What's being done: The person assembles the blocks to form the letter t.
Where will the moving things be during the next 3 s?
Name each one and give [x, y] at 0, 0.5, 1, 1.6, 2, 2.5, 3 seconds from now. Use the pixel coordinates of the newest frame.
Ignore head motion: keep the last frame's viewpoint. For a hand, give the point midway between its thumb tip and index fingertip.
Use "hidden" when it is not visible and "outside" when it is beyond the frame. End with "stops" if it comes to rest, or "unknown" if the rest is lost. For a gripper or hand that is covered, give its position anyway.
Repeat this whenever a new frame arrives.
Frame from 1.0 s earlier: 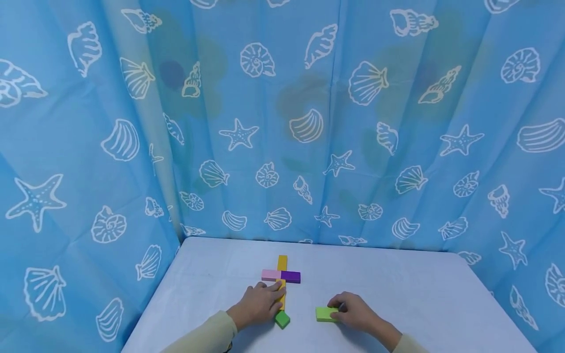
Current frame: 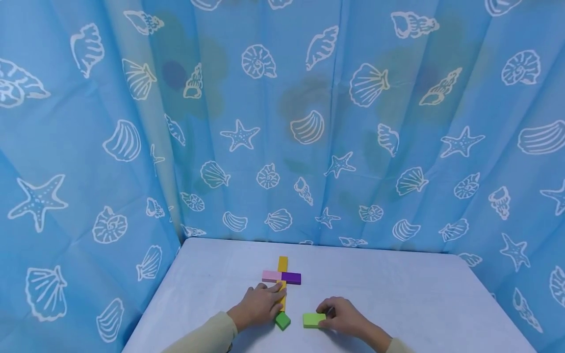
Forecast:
light green rectangular block: [314, 320] [307, 321] stops
right hand: [320, 313] [312, 314] [308, 314] [308, 314] [308, 313] [311, 309] [326, 307]

